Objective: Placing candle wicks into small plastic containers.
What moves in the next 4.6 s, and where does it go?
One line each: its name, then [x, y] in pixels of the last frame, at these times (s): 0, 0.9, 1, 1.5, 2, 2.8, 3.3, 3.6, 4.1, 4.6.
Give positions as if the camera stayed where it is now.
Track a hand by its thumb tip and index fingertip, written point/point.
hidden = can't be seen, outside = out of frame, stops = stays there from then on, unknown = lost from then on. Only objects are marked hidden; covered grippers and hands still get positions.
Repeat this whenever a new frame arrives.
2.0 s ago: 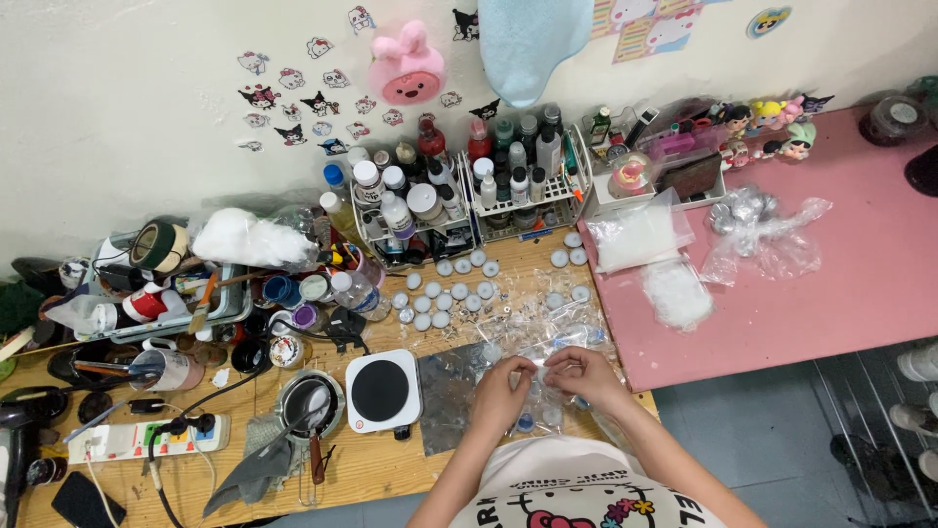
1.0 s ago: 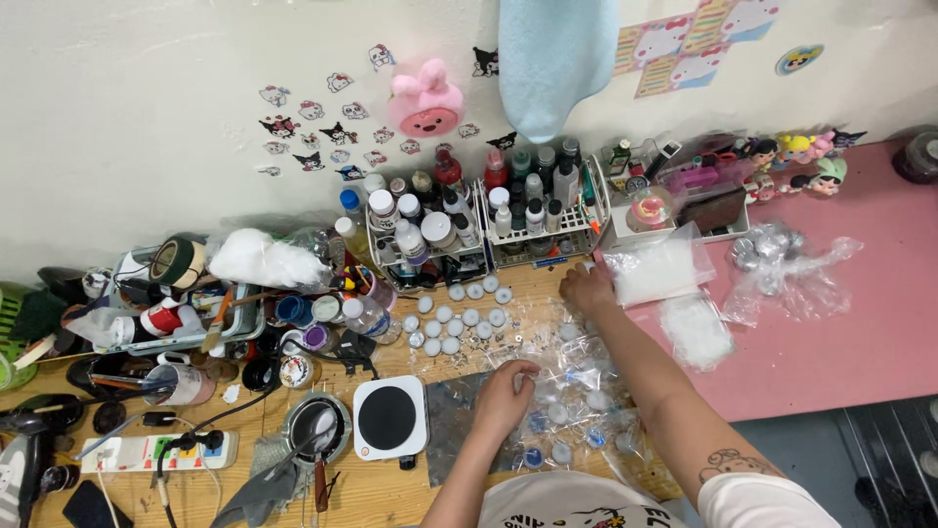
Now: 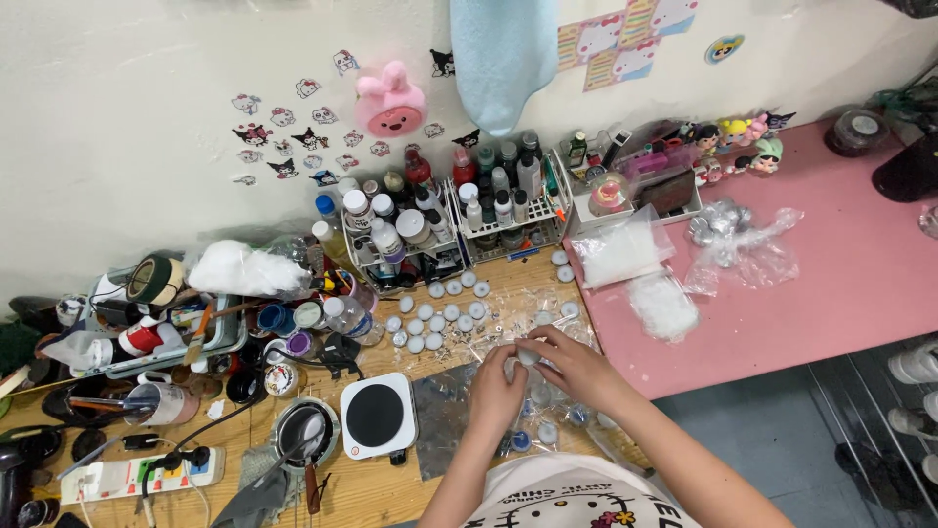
white tealight candle: [528, 355] [526, 367] [527, 367] [521, 369] [521, 366] [527, 373] [532, 376] [531, 375] hidden hidden
small clear plastic bag: [526, 373] [529, 379] [529, 380] [530, 382] [527, 378] [525, 363] [535, 373] [534, 368] [535, 377] [544, 386]
left hand: [520, 364]/[517, 349] [511, 370]/[514, 346] [512, 369]/[515, 345] [517, 369]/[520, 345] [514, 364]/[518, 344] [504, 345]/[497, 327] [527, 365]/[529, 355] [519, 358]/[524, 357] [530, 358]/[526, 337] [547, 376]/[547, 359]
right hand: [539, 372]/[519, 345] [539, 384]/[521, 352] [539, 386]/[521, 356] [536, 394]/[520, 356] [538, 378]/[535, 364] [550, 374]/[547, 365] [560, 370]/[556, 350] [561, 359]/[559, 341] [554, 369]/[547, 360] [559, 370]/[551, 365]

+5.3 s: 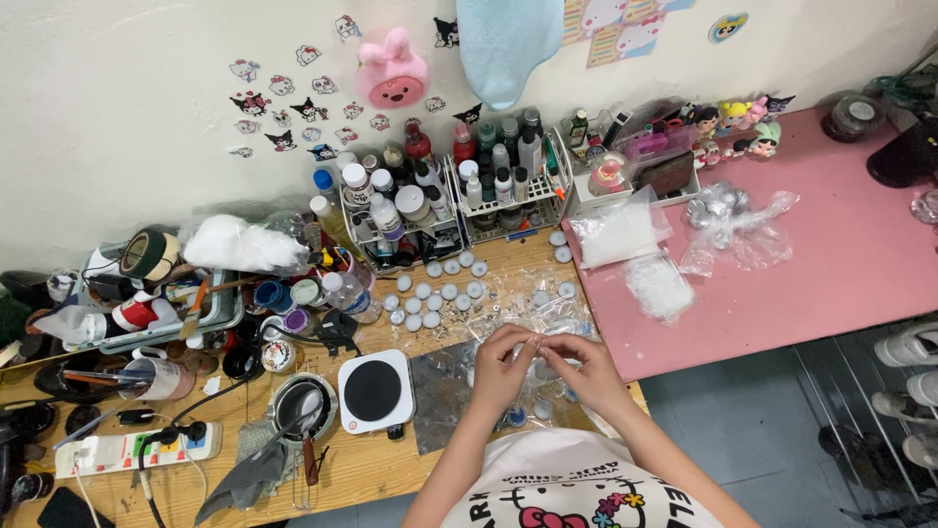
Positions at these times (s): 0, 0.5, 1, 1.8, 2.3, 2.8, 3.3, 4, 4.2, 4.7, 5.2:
small clear plastic bag: [538, 365] [536, 363] [537, 367] [540, 365] [536, 363] [539, 363] [538, 363] [547, 349] [549, 347] [541, 346] [539, 340]
left hand: [535, 342]/[540, 337] [526, 332]/[530, 331] [540, 342]/[539, 336] [546, 345]/[542, 330] [535, 338]/[534, 332] [543, 341]/[537, 331] [539, 341]/[537, 335] [462, 304]/[470, 307] [435, 311]/[445, 312] [536, 345]/[533, 333] [522, 326]/[528, 309]
right hand: [548, 356]/[541, 345] [548, 358]/[541, 349] [548, 356]/[541, 346] [557, 346]/[549, 338] [550, 348]/[542, 338] [550, 347]/[545, 337] [551, 349]/[546, 339] [570, 337]/[566, 332] [580, 330]/[574, 325] [568, 325]/[565, 319] [568, 324]/[560, 312]

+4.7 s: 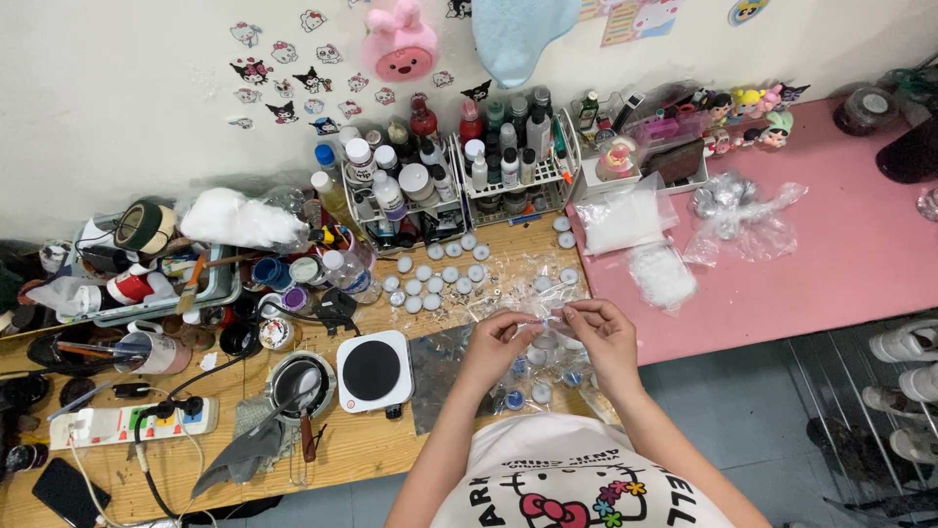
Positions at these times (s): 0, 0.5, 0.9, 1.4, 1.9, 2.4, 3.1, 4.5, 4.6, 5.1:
white tealight candle: [544, 342] [543, 337] [549, 338] [549, 332] [545, 338] [542, 356] [507, 312] [514, 284] stops
small clear plastic bag: [545, 334] [543, 328] [547, 329] [549, 326] [545, 334] [541, 346] [508, 309] [514, 281] stops
small clear plastic bag: hidden hidden hidden hidden hidden hidden hidden [656, 281] [647, 289] [592, 330]
left hand: [540, 333]/[537, 321] [527, 314]/[533, 296] [523, 321]/[531, 310] [538, 319]/[535, 304] [544, 331]/[540, 321] [528, 326]/[526, 313] [492, 303]/[489, 299] [559, 344]/[564, 344] [585, 345]/[592, 345] [566, 316]/[575, 314]
right hand: [573, 314]/[570, 307] [574, 313]/[565, 300] [586, 315]/[572, 313] [576, 324]/[568, 310] [567, 331]/[564, 310] [557, 354]/[549, 340] [575, 338]/[571, 331] [651, 296]/[654, 289] [647, 301]/[650, 291] [604, 341]/[619, 309]

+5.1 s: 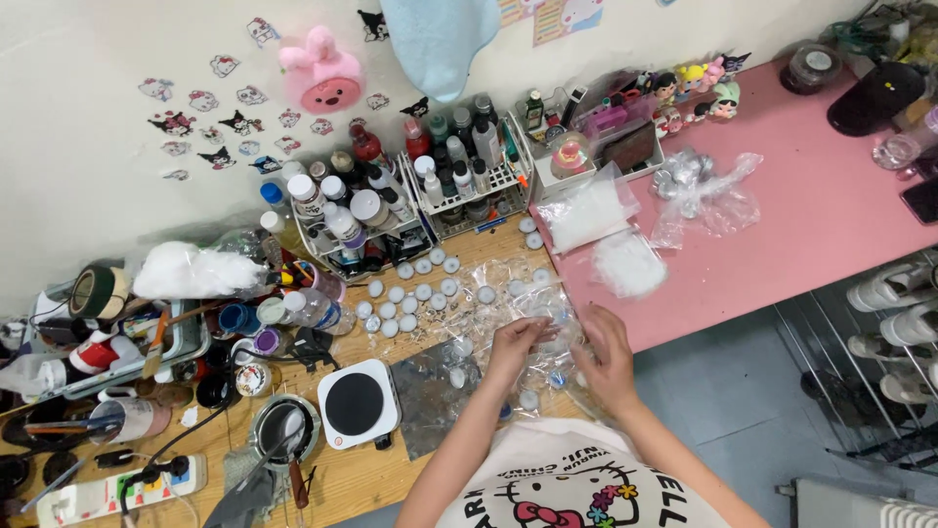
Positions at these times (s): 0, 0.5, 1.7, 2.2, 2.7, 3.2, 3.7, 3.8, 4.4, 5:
white tealight candle: [533, 241] [533, 241] [533, 241] [533, 241] [533, 241] [532, 245] [531, 249] [538, 257] [507, 349] [501, 354]
small clear plastic bag: [564, 336] [533, 354] [512, 361] [504, 356] [497, 342] [489, 337] [490, 335] [489, 336] [507, 364] [504, 366]
left hand: [539, 324]/[549, 320] [524, 351]/[525, 344] [501, 371]/[501, 348] [492, 359]/[500, 349] [480, 344]/[483, 330] [475, 336]/[475, 325] [475, 333]/[475, 323] [474, 334]/[475, 323] [496, 360]/[495, 337] [493, 363]/[492, 339]
right hand: [575, 347]/[585, 313] [545, 349]/[538, 344] [521, 352]/[523, 352] [511, 343]/[511, 343] [534, 269]/[539, 251] [537, 255]/[540, 244] [531, 263]/[537, 239] [537, 272]/[543, 247] [520, 366]/[497, 335] [520, 373]/[496, 339]

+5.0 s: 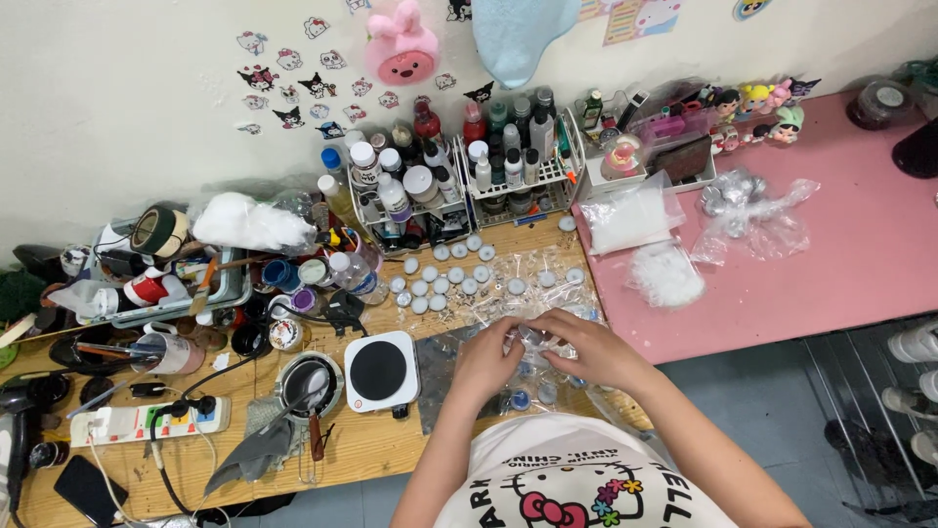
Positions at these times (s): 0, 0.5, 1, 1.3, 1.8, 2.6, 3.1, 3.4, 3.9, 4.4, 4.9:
white tealight candle: [531, 336] [532, 336] [529, 344] [528, 340] [541, 333] [541, 338] [537, 350] [527, 352] [522, 378] stops
small clear plastic bag: [531, 349] [532, 348] [530, 347] [531, 341] [541, 326] [543, 330] [537, 336] [530, 336] [526, 371] stops
left hand: [520, 345]/[521, 322] [524, 338]/[520, 318] [520, 341]/[523, 319] [520, 336]/[526, 319] [530, 324]/[528, 319] [524, 323]/[518, 302] [522, 322]/[515, 303] [512, 320]/[499, 300] [528, 343]/[531, 327] [528, 334]/[529, 329] [522, 326]/[522, 326]
right hand: [546, 358]/[526, 321] [544, 357]/[529, 321] [542, 358]/[530, 329] [542, 351]/[541, 334] [557, 331]/[558, 318] [562, 319]/[555, 313] [561, 321]/[555, 315] [556, 323]/[543, 317] [538, 348]/[529, 338] stops

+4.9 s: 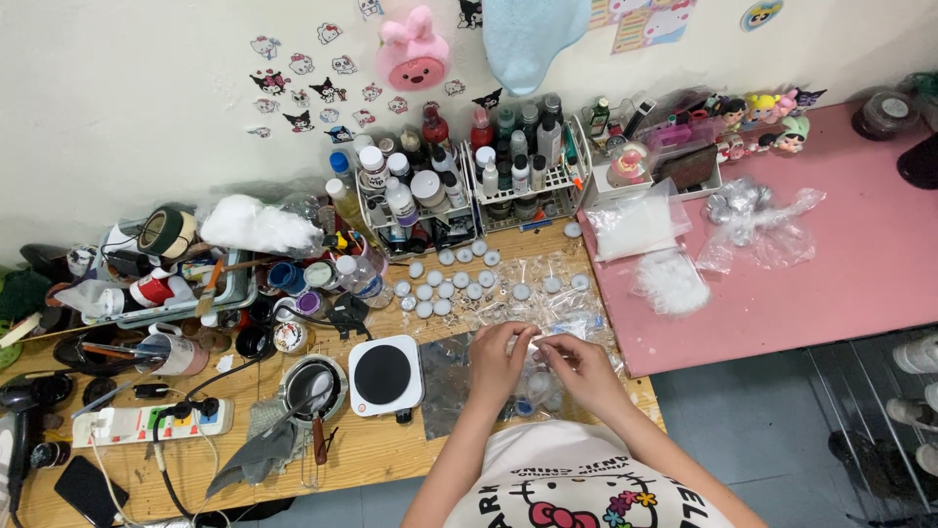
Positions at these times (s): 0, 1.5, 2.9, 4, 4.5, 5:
white tealight candle: [538, 381] [548, 360] [548, 352] [538, 357] [541, 350] [538, 361]
small clear plastic bag: [538, 371] [545, 350] [550, 346] [541, 349] [541, 347] [538, 358]
left hand: [531, 332]/[531, 331] [430, 317]/[438, 321] [527, 335]/[539, 333] [535, 333]/[534, 323] [523, 338]/[524, 330] [524, 357]/[525, 350]
right hand: [546, 352]/[539, 344] [575, 329]/[566, 323] [589, 338]/[570, 327] [562, 340]/[553, 330] [561, 344]/[553, 336] [555, 367]/[549, 358]

